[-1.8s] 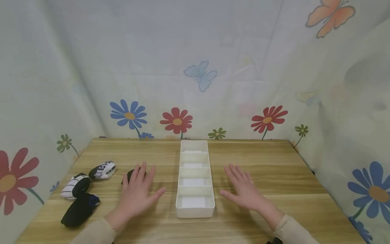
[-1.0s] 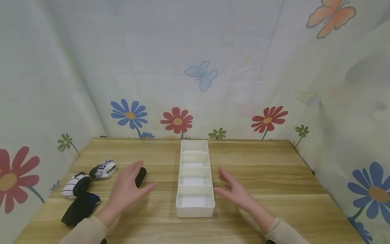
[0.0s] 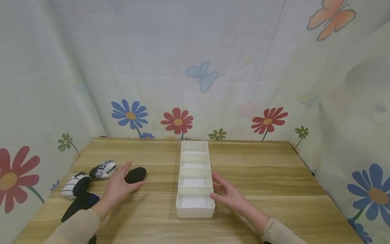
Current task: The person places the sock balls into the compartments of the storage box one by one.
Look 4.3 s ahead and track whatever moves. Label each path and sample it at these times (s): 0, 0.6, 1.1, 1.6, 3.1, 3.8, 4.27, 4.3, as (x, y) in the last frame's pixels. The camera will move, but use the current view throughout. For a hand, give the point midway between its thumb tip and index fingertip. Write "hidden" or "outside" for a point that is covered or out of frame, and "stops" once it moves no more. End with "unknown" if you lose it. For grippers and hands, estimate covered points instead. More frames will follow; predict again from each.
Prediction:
plain black sock ball: (135, 176) (136, 176) (135, 176) (137, 177) (154, 166) (168, 157) (177, 150) (177, 150)
left hand: (135, 169) (136, 173) (135, 175) (134, 175) (151, 163) (163, 154) (171, 148) (172, 147)

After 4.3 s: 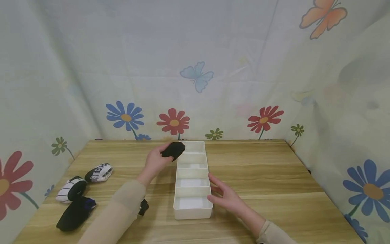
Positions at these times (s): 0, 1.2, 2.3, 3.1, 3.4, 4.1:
plain black sock ball: (174, 150) (187, 143) (190, 145) (190, 151) stops
left hand: (168, 148) (182, 140) (186, 142) (186, 144) (182, 142) (174, 146)

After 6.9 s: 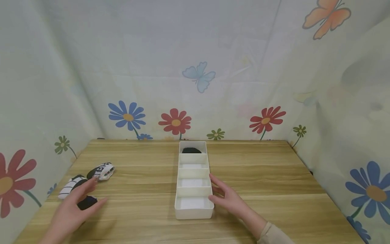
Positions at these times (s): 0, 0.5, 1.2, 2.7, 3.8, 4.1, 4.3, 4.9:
black and blue sock ball: (85, 204) (85, 204) (85, 204) (80, 208) (105, 199) (113, 195) (118, 191) (136, 180)
left hand: (102, 186) (86, 192) (82, 199) (86, 203) (110, 193) (117, 189) (122, 185) (138, 175)

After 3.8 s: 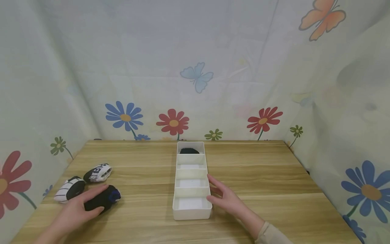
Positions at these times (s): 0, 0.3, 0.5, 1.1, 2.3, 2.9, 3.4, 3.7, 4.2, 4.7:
black and blue sock ball: (102, 200) (110, 195) (116, 192) (133, 181) (165, 161) (178, 153) (187, 153) (190, 155) (191, 158) (191, 160)
left hand: (107, 194) (114, 190) (119, 186) (135, 176) (165, 158) (177, 150) (186, 150) (189, 152) (190, 155) (190, 157)

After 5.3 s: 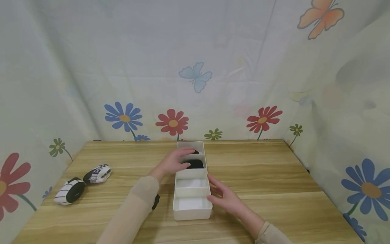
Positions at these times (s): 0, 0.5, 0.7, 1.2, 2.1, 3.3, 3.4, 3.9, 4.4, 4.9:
left hand: (189, 157) (183, 158) (179, 157) (168, 156) (143, 156) (101, 158) (97, 159) (85, 167) (77, 173) (76, 178)

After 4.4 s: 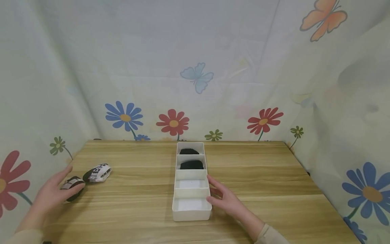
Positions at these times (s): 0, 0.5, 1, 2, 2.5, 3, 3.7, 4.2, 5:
white and black striped sock ball: (72, 188) (72, 188) (70, 189) (70, 190) (65, 188) (72, 185) (91, 181) (109, 179) (137, 178)
left hand: (77, 172) (76, 177) (74, 179) (72, 184) (67, 181) (75, 180) (94, 176) (112, 175) (138, 174)

